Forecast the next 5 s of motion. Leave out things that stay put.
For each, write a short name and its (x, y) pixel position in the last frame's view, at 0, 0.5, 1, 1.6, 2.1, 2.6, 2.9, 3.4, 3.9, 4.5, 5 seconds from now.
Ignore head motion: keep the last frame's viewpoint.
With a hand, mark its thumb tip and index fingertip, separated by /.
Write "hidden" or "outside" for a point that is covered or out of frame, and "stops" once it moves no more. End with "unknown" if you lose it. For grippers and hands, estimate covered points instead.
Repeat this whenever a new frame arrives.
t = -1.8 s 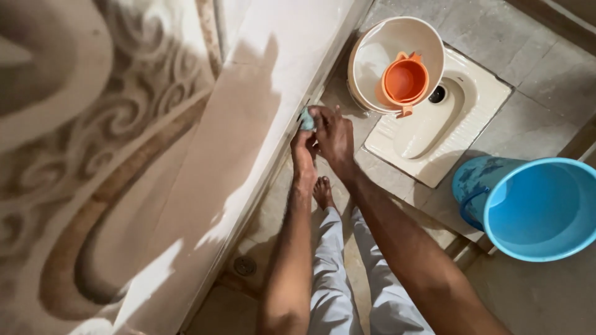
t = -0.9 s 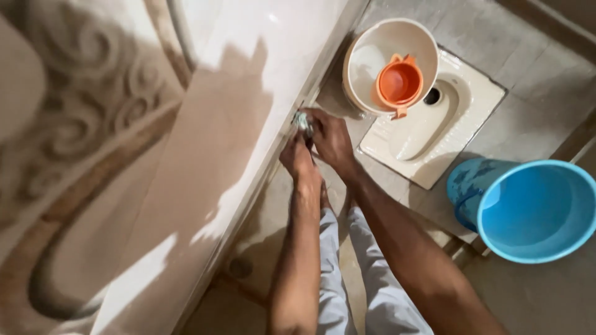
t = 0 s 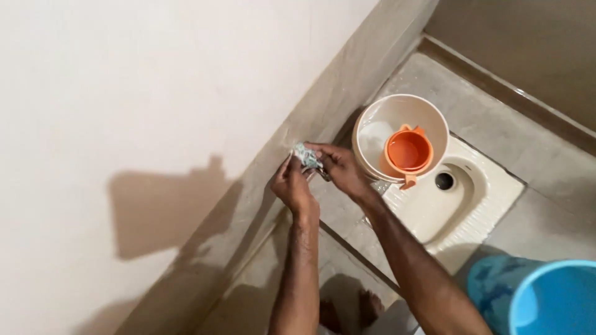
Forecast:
small green scrub pad: (305, 155) (294, 148) (287, 145) (298, 128) (288, 146) (296, 147) (291, 154) (293, 151) (294, 142) (288, 146) (287, 149)
left hand: (293, 156)/(294, 150) (292, 161)/(295, 154) (280, 160)/(273, 150) (290, 159)/(288, 146) (285, 162)/(282, 151) (290, 153)/(286, 144) (287, 152)/(284, 144) (287, 160)/(284, 150) (287, 151)/(283, 141) (285, 148)/(283, 139) (283, 160)/(284, 153)
right hand: (317, 156)/(306, 144) (304, 146)/(297, 137) (295, 132)/(291, 123) (301, 119)/(297, 112) (306, 125)/(302, 118) (307, 147)/(306, 138) (303, 161)/(302, 152) (304, 157)/(302, 145) (294, 145)/(295, 130) (295, 154)/(296, 136) (297, 153)/(297, 138)

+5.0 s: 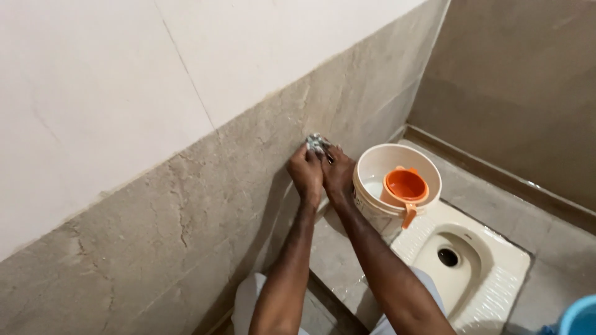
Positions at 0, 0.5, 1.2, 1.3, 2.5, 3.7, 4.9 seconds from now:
small green scrub pad: (314, 144) (317, 144) (315, 152) (326, 156) (332, 170) (327, 150) (318, 149)
left hand: (310, 149)/(311, 145) (313, 147)/(309, 141) (310, 150)/(306, 138) (308, 146)/(307, 133) (314, 147)/(316, 132) (313, 155)/(314, 132) (314, 164)/(308, 148)
right hand: (321, 152)/(323, 139) (321, 149)/(316, 142) (331, 157)/(330, 148) (336, 157)/(335, 149) (338, 137)/(333, 151) (318, 153)/(330, 141) (314, 158)/(324, 139)

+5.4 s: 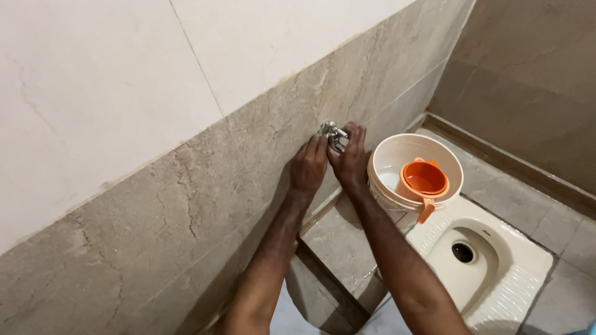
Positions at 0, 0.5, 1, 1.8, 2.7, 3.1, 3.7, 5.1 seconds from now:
small green scrub pad: (324, 130) (324, 133) (326, 139) (317, 147) (338, 134) (340, 134) (342, 136) (315, 151)
left hand: (323, 147)/(324, 135) (323, 153)/(325, 137) (323, 155)/(325, 150) (319, 149)/(318, 142) (343, 143)/(341, 145) (338, 148)/(338, 144) (342, 144)/(341, 144) (314, 149)/(312, 143)
right hand: (327, 141)/(344, 124) (335, 148)/(340, 138) (339, 147)/(343, 137) (330, 149)/(335, 139) (335, 142)/(340, 139) (338, 140)/(338, 134) (334, 142)/(338, 139) (326, 150)/(329, 145)

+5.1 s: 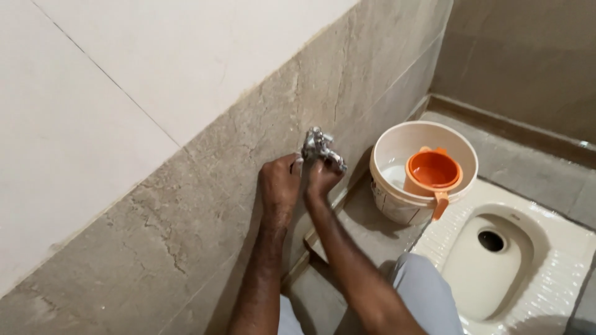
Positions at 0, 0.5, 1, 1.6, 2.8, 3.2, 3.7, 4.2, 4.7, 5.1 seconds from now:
small green scrub pad: (304, 160) (309, 160) (308, 144) (302, 142) (306, 142) (300, 140) (317, 137) (314, 123) (315, 142) (310, 142)
left hand: (299, 160)/(297, 154) (300, 164)/(301, 156) (300, 163)/(296, 169) (308, 146)/(306, 142) (310, 157)/(320, 147) (301, 145)/(304, 134) (299, 136)/(298, 134) (309, 147)/(303, 124) (319, 144)/(317, 142) (316, 140)/(314, 140)
right hand: (319, 156)/(320, 150) (316, 160)/(314, 155) (316, 148)/(309, 146) (325, 138)/(331, 125) (320, 135)/(326, 129) (316, 131)/(321, 128) (320, 133)/(322, 135) (325, 125)/(316, 113) (322, 129)/(322, 123) (317, 136)/(317, 129)

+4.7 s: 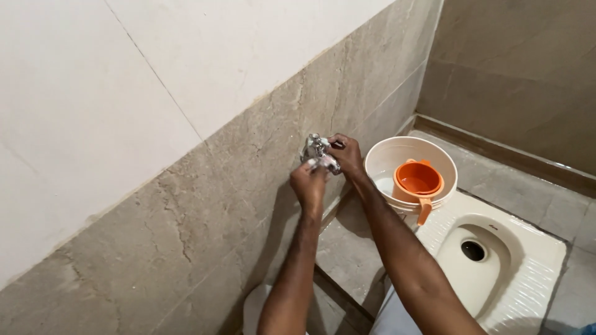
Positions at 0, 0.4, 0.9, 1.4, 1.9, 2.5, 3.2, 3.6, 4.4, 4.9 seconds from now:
small green scrub pad: (319, 158) (314, 158) (321, 159) (332, 165) (331, 165) (334, 166) (337, 172) (334, 160) (358, 172) (334, 168)
left hand: (323, 160)/(321, 158) (320, 157)/(319, 157) (323, 158)/(321, 158) (300, 158)/(297, 149) (314, 146)/(322, 143) (315, 145)/(323, 142) (317, 146)/(325, 141) (318, 147)/(324, 142) (322, 149)/(328, 143) (319, 150)/(325, 138)
right hand: (325, 147)/(326, 142) (320, 153)/(321, 147) (330, 149)/(325, 145) (331, 156)/(323, 155) (335, 157)/(323, 157) (340, 156)/(329, 157) (333, 153)/(336, 161) (330, 159)/(334, 152) (359, 165)/(356, 156) (337, 150)/(334, 161)

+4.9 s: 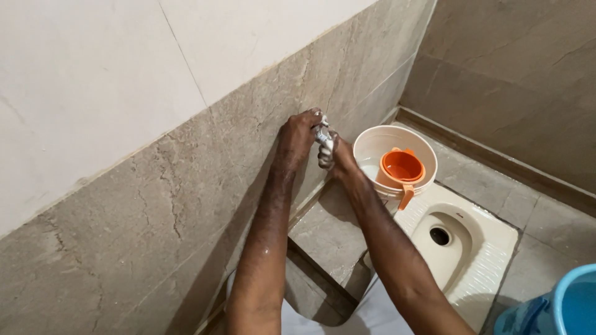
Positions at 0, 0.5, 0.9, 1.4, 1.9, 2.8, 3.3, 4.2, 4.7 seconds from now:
small green scrub pad: (326, 149) (328, 148) (326, 152) (325, 149) (321, 154) (324, 150) (327, 137) (331, 148) (321, 149)
left hand: (316, 128)/(323, 116) (315, 127)/(322, 115) (315, 126)/(321, 115) (315, 126)/(321, 115) (313, 123)/(319, 114) (314, 123)/(320, 115) (314, 123)/(321, 114) (312, 127)/(320, 112) (293, 158)/(291, 144)
right hand: (330, 131)/(326, 142) (332, 135)/(324, 138) (325, 135)/(323, 145) (339, 137)/(329, 138) (337, 136)/(331, 135) (313, 142)/(320, 147) (315, 135)/(321, 141) (324, 149)/(340, 132) (329, 140)/(315, 144)

